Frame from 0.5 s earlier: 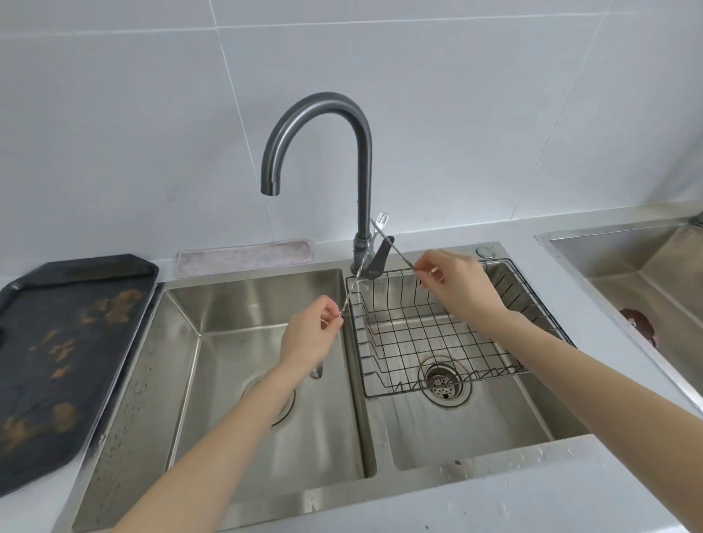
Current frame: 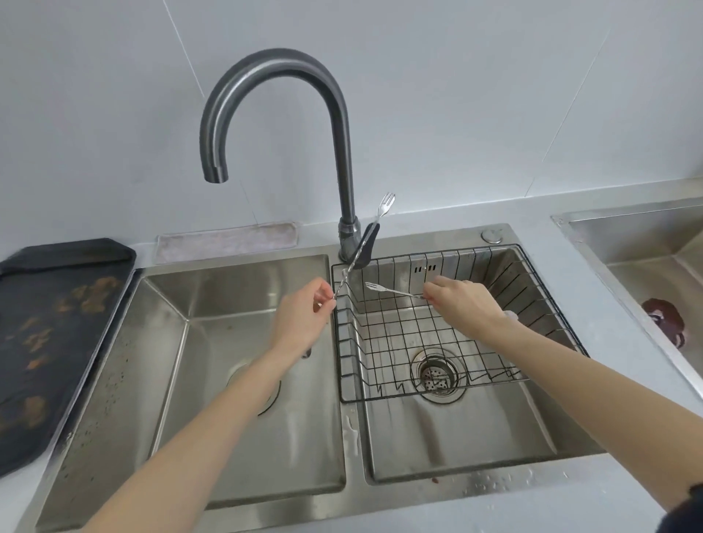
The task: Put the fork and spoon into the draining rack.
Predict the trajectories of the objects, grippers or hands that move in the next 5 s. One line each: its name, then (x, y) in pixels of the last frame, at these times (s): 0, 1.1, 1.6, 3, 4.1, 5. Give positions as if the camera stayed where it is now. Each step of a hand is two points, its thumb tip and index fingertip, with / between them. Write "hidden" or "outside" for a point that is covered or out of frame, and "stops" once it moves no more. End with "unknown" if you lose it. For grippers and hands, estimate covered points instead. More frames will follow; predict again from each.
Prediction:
long twisted metal fork-spoon: (439, 300) (424, 317) stops
long twisted metal fork-spoon: (343, 281) (335, 309) (335, 310) (404, 266) (437, 342) (429, 350)
left hand: (334, 297)/(333, 298) (331, 313)/(331, 312) (331, 315)/(332, 314) (396, 260)/(404, 256) (420, 359)/(422, 339) (405, 359)/(413, 349)
right hand: (434, 293)/(431, 293) (421, 320)/(411, 317) (420, 322)/(414, 321) (410, 277)/(405, 276) (443, 334)/(440, 337) (435, 344)/(433, 344)

